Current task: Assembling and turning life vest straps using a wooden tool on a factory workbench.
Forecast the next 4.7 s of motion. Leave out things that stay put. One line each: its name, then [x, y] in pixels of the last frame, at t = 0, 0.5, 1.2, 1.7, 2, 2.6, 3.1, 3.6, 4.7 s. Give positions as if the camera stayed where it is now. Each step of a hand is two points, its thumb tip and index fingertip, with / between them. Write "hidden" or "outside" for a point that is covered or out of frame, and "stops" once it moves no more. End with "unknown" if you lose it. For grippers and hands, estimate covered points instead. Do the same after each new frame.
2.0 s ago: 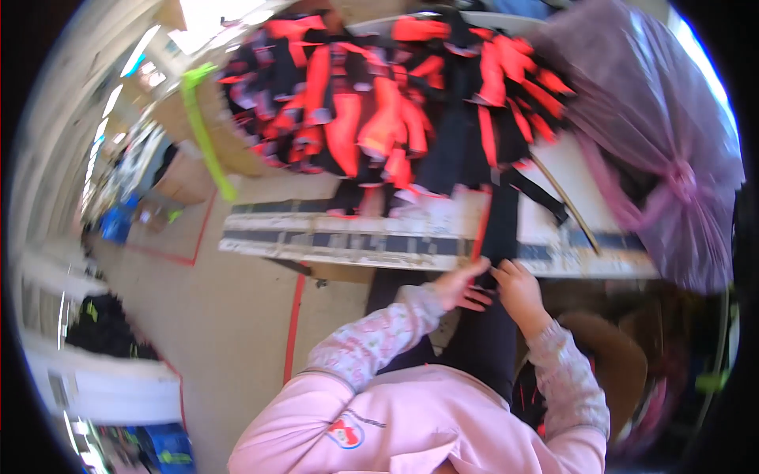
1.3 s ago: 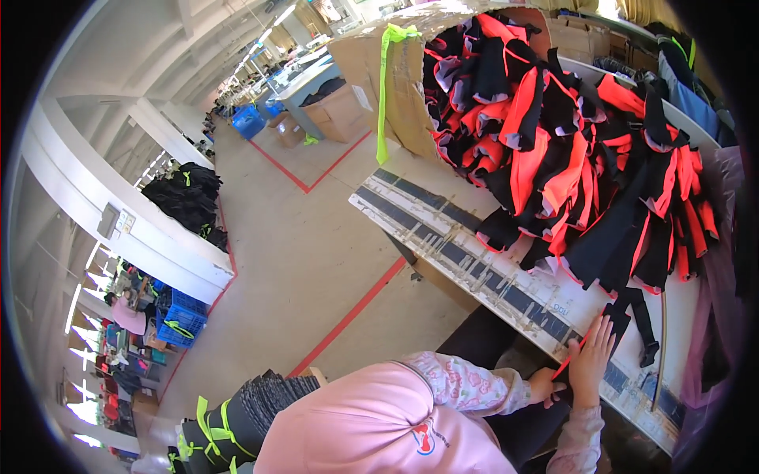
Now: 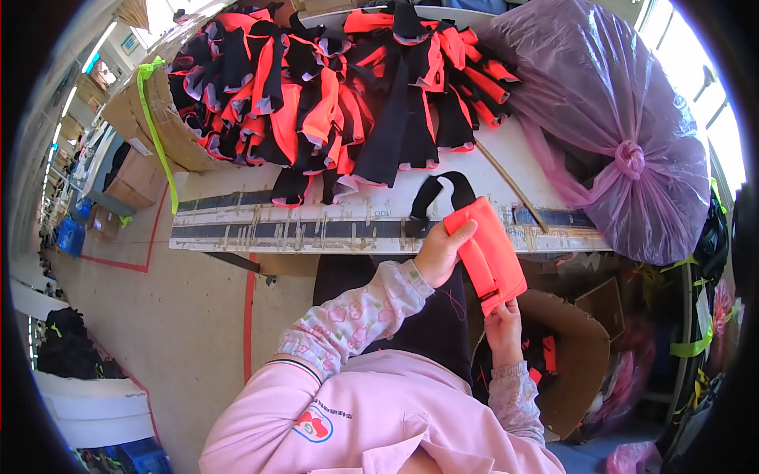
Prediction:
black and neon-red vest strap: [486, 255] [606, 350] hidden hidden hidden hidden hidden hidden hidden
black and neon-red vest strap: [384, 145] [384, 145] [448, 217] [417, 224] [417, 222] [423, 226] [434, 229] [442, 229] [447, 225]
wooden stick: [512, 185] [512, 185] [512, 185] [512, 185] [512, 185] [512, 185] [512, 185] [512, 185] [473, 327]
left hand: [470, 219]/[479, 216] [415, 203]/[412, 189] [431, 253]/[433, 232] [413, 260]/[418, 255] [413, 260]/[414, 253] [424, 265]/[429, 260] [428, 265]/[438, 261] [443, 269]/[446, 262] [442, 260]/[452, 263]
right hand: [501, 300]/[506, 281] [643, 361]/[649, 346] [467, 269]/[475, 231] [434, 269]/[438, 256] [438, 269]/[441, 255] [441, 274]/[445, 259] [441, 258]/[453, 236] [460, 211]/[465, 188] [499, 375]/[494, 388]

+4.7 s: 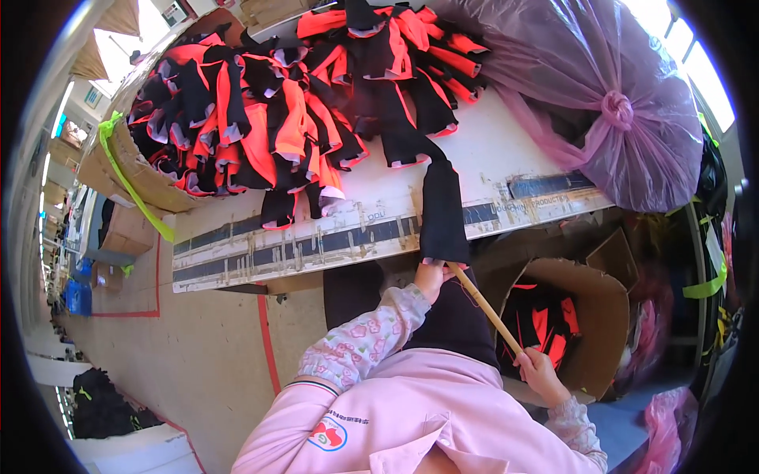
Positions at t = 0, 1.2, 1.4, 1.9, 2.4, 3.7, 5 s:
black and neon-red vest strap: [442, 213] [437, 218] [433, 216] [430, 222] [443, 215] [427, 200] [437, 194]
wooden stick: [489, 312] [467, 264] [482, 273] [452, 265] [467, 269] [502, 145] [502, 145]
left hand: [444, 250]/[456, 251] [454, 256]/[460, 263] [452, 254]/[458, 264] [448, 260]/[458, 264] [447, 253]/[456, 256] [431, 242]/[444, 246] [443, 238]/[447, 232]
right hand: [523, 355]/[520, 368] [479, 284]/[479, 300] [498, 295]/[503, 311] [465, 286]/[465, 305] [471, 293]/[464, 308] [562, 134]/[574, 125] [502, 318]/[508, 320]

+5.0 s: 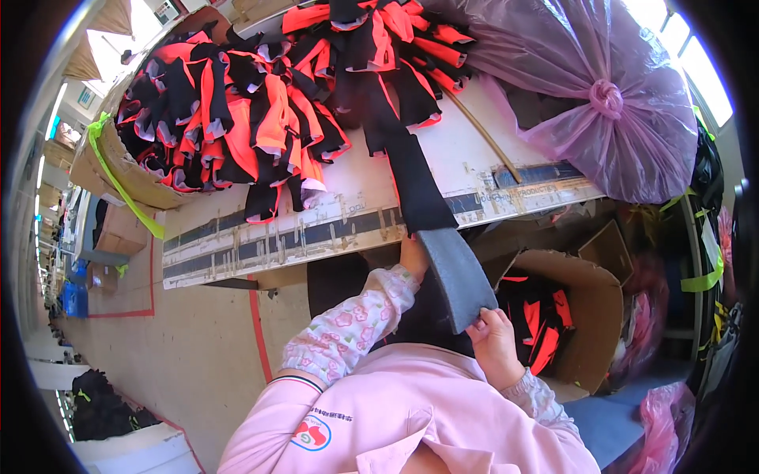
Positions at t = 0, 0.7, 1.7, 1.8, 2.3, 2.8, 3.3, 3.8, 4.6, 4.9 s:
black and neon-red vest strap: [417, 185] [416, 195] [423, 198] [420, 197] [413, 194] [419, 199] [420, 190] [431, 197] [414, 199] [406, 194]
gray foam pad: [457, 275] [435, 249] hidden hidden hidden hidden hidden hidden hidden hidden
left hand: [425, 230]/[429, 223] [417, 234]/[438, 234] [433, 261]/[435, 247] [431, 263]/[433, 247] [426, 251]/[429, 242] [431, 254]/[429, 242] [435, 239]/[437, 232] [443, 247]/[447, 242] [432, 236]/[441, 246] [434, 238]/[442, 249]
right hand: [486, 310]/[492, 312] [471, 285]/[485, 267] [422, 261]/[422, 252] [420, 261]/[419, 251] [413, 250]/[415, 246] [419, 255]/[415, 251] [419, 232]/[413, 221] [423, 244]/[425, 244] [423, 242]/[425, 242] [440, 238]/[418, 216]

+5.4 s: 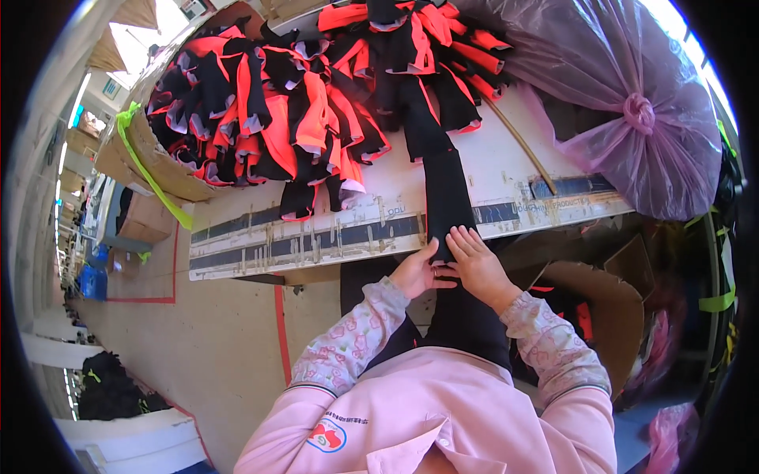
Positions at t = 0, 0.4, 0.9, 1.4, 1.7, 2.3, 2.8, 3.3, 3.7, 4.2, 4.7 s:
black and neon-red vest strap: [448, 201] [430, 195] [425, 203] [535, 220] [611, 267] [563, 350] hidden hidden hidden hidden hidden
black and neon-red vest strap: [422, 122] [422, 122] [422, 122] [422, 122] [422, 122] [455, 174] [439, 205] [439, 205] [442, 206] [441, 206] [445, 215]
left hand: [444, 245]/[453, 253] [446, 254]/[450, 259] [437, 251]/[442, 259] [452, 231]/[458, 239] [409, 173]/[407, 176] [444, 200]/[442, 202] [433, 257]/[445, 253] [433, 244]/[455, 248] [440, 240]/[455, 244] [441, 240]/[457, 243] [450, 254]/[458, 246]
right hand: [459, 262]/[454, 238] [424, 231]/[432, 194] [430, 255]/[426, 220] [573, 257]/[573, 241] [639, 307]/[641, 292] [564, 297]/[577, 264] [463, 245]/[453, 225] [465, 250]/[463, 230] [468, 251]/[464, 233] [469, 251]/[464, 234] [414, 202]/[430, 160]

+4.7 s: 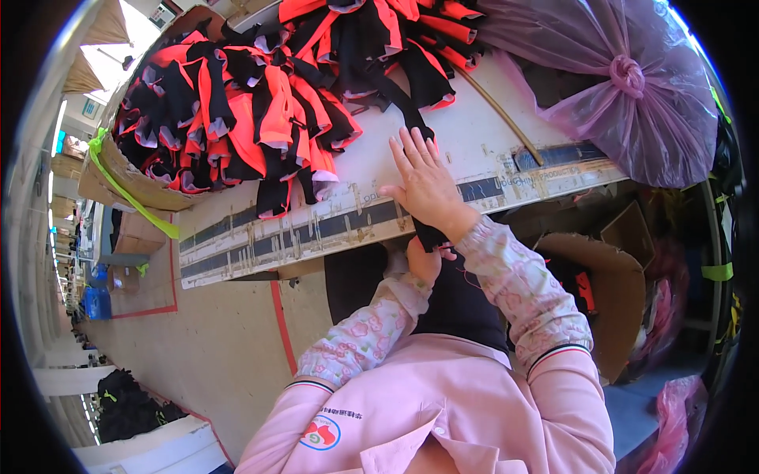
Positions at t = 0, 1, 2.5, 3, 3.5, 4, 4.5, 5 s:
black and neon-red vest strap: [425, 199] [433, 193] [428, 194] [442, 190] [374, 156] [403, 152] [401, 151] [393, 160]
wooden stick: [503, 115] [504, 116] [474, 279] [461, 236] [497, 212] [494, 142] stops
left hand: [437, 237]/[445, 229] [442, 226]/[457, 227] [454, 231]/[462, 233] [456, 225]/[466, 224] [400, 194]/[414, 197] [409, 203]/[419, 210] stops
right hand: [393, 187]/[407, 141] [531, 164]/[532, 168] [491, 312]/[482, 326] [467, 255]/[460, 269] [535, 255]/[539, 253] [546, 95]/[556, 91] [560, 102]/[561, 97] [568, 83]/[574, 86]

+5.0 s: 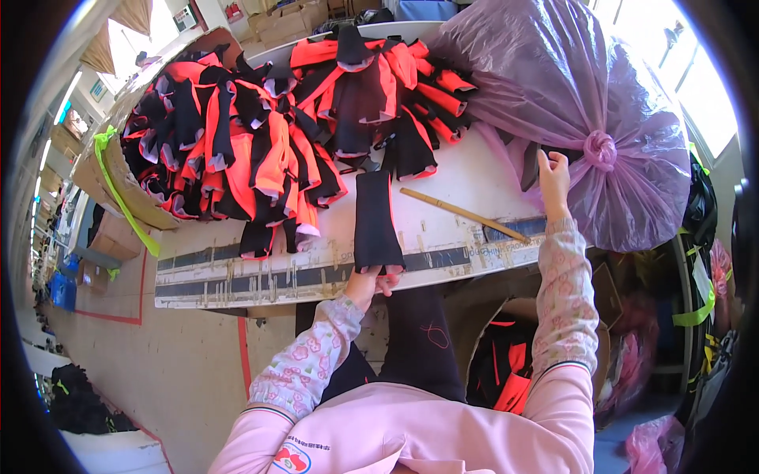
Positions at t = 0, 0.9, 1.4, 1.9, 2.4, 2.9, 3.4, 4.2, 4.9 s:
black and neon-red vest strap: [376, 222] [393, 221] [401, 220] [404, 241] [403, 250] [404, 235] [394, 248] [390, 243] [388, 242]
gray foam pad: [530, 166] [411, 299] [407, 277] hidden hidden hidden hidden hidden hidden
left hand: [385, 260]/[396, 264] [404, 259]/[413, 254] [403, 257]/[417, 255] [418, 287]/[426, 284] [406, 296]/[409, 285] [411, 287]/[415, 292] [390, 292]/[396, 288] [399, 288]/[402, 283] [401, 287]/[409, 288]
right hand: [548, 158]/[553, 160] [432, 284]/[429, 271] [421, 323]/[403, 292] [425, 293]/[425, 286] [405, 305]/[407, 309] [403, 293]/[408, 306] [387, 299]/[387, 298] [395, 303]/[389, 285] [409, 291]/[401, 271]

